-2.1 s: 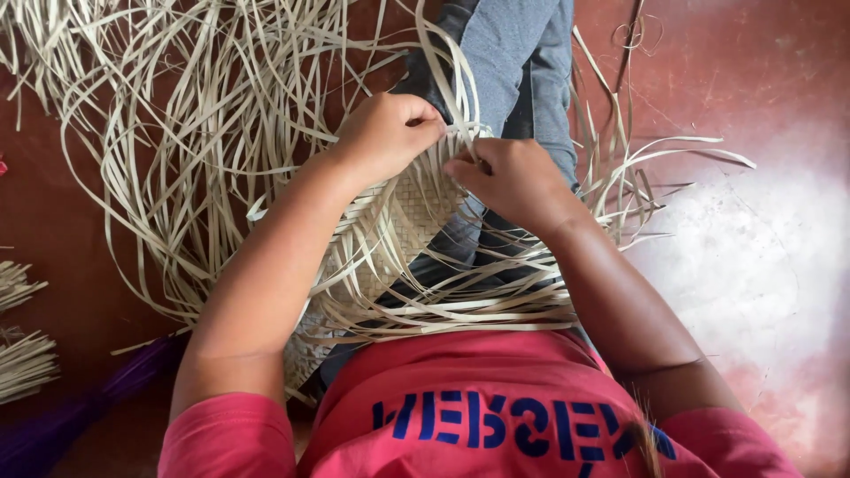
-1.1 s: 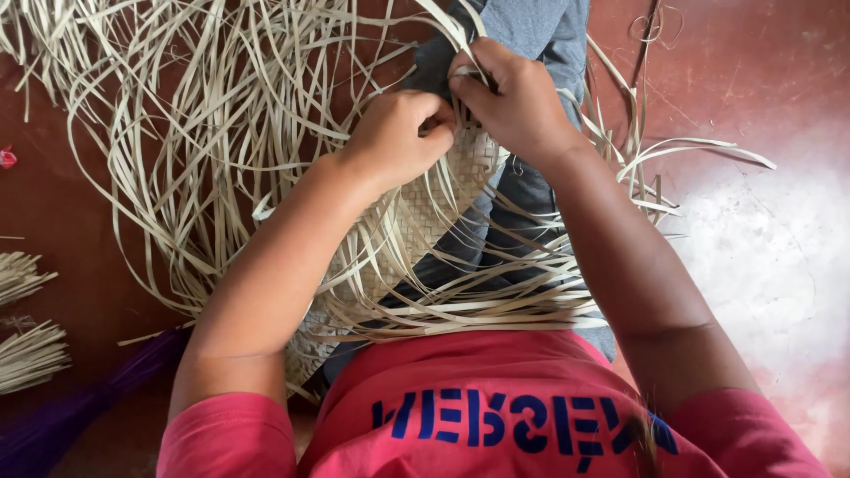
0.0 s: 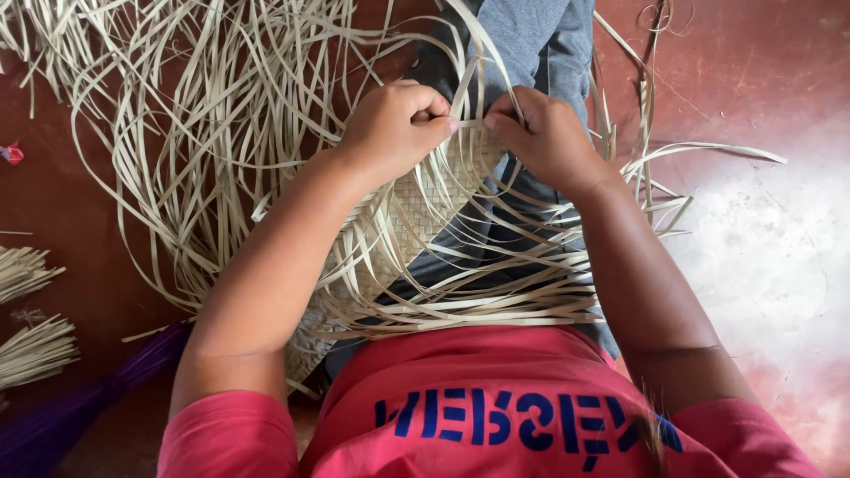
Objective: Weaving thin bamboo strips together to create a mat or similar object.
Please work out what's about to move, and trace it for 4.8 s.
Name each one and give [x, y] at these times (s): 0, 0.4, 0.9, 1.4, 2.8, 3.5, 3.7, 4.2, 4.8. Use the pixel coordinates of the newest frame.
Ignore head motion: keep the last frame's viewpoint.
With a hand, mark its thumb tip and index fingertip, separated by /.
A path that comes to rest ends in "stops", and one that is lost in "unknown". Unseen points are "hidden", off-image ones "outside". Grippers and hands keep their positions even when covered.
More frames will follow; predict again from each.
right hand: [496, 125]/[500, 122] [470, 105]/[467, 103] [451, 145]/[460, 133] [470, 141]/[482, 125] [481, 156]/[478, 146] [478, 78]/[487, 56] [475, 41]/[492, 37] [465, 104]/[473, 98] [466, 158]/[476, 145]

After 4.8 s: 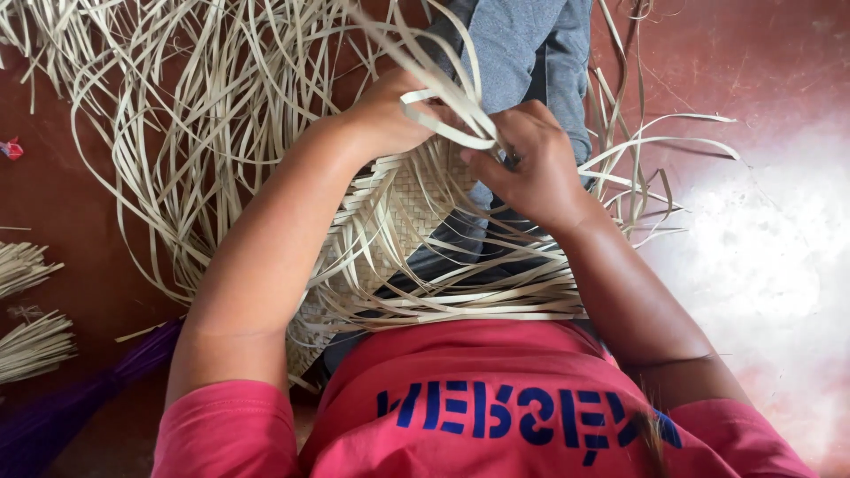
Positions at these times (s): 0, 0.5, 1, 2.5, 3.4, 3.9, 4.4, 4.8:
left hand: [439, 114]/[461, 112] [451, 115]/[454, 104] [439, 121]/[443, 126] [458, 126]/[459, 127] [455, 130]/[474, 75] [461, 121]/[456, 124] [465, 120]/[461, 119] [462, 108]/[449, 115]
right hand: [470, 154]/[481, 141] [494, 155]/[503, 124] [481, 172]/[490, 164] [486, 180]/[477, 160] [481, 88]/[487, 67] [477, 111]/[482, 96] [475, 120]/[473, 100] [478, 155]/[477, 138]

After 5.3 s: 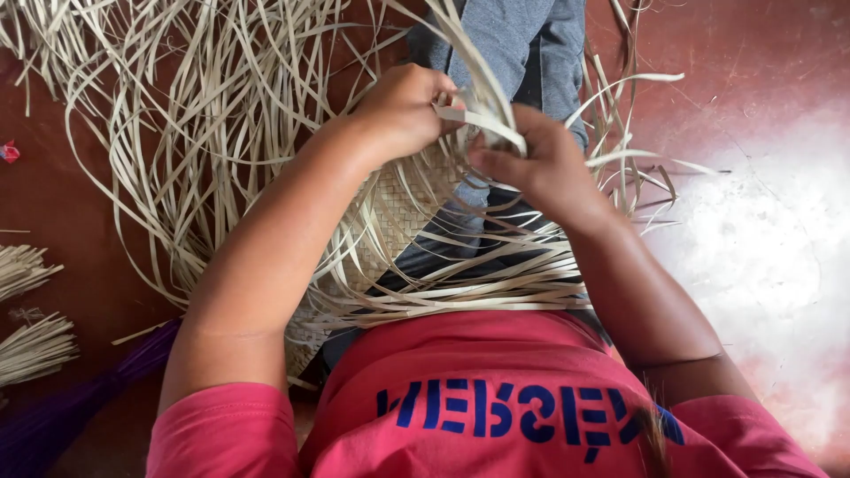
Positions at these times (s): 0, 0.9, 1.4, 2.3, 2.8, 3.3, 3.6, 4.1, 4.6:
left hand: [460, 112]/[456, 117] [461, 117]/[457, 123] [455, 117]/[458, 122] [460, 131]/[458, 120] [457, 120]/[456, 104] [471, 96]/[449, 112] [473, 100]/[441, 111] [467, 100]/[449, 103] [459, 79]/[456, 101]
right hand: [478, 160]/[481, 137] [474, 164]/[478, 154] [483, 159]/[485, 151] [485, 110]/[479, 95] [482, 62]/[470, 28] [534, 248]/[534, 193] [422, 149]/[443, 115] outside [644, 159]/[654, 178]

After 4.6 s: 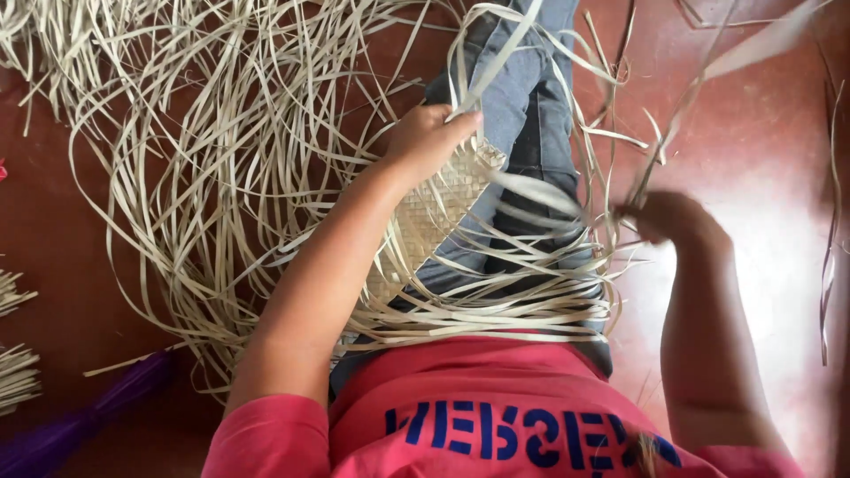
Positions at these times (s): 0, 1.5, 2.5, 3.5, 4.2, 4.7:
partly woven bamboo mat with loose strip ends: [412, 232] [420, 242] [429, 239] [423, 240] [419, 260] [429, 244]
left hand: [478, 115]/[470, 135] [453, 161]/[453, 155] [451, 168]/[451, 162] [459, 166]/[456, 161] [497, 209]/[518, 168] [479, 180]/[494, 157]
right hand: [628, 194]/[636, 211] [476, 177]/[479, 176] [479, 175]/[480, 178] [495, 150]/[493, 151] [460, 32]/[445, 45] unknown

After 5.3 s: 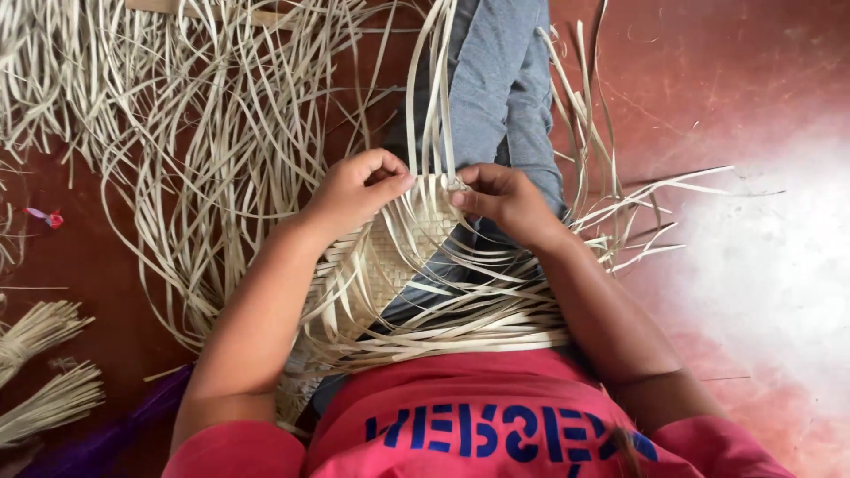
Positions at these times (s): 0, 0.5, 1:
left hand: [411, 183]/[408, 180] [406, 187]/[409, 183] [408, 177]/[409, 163]

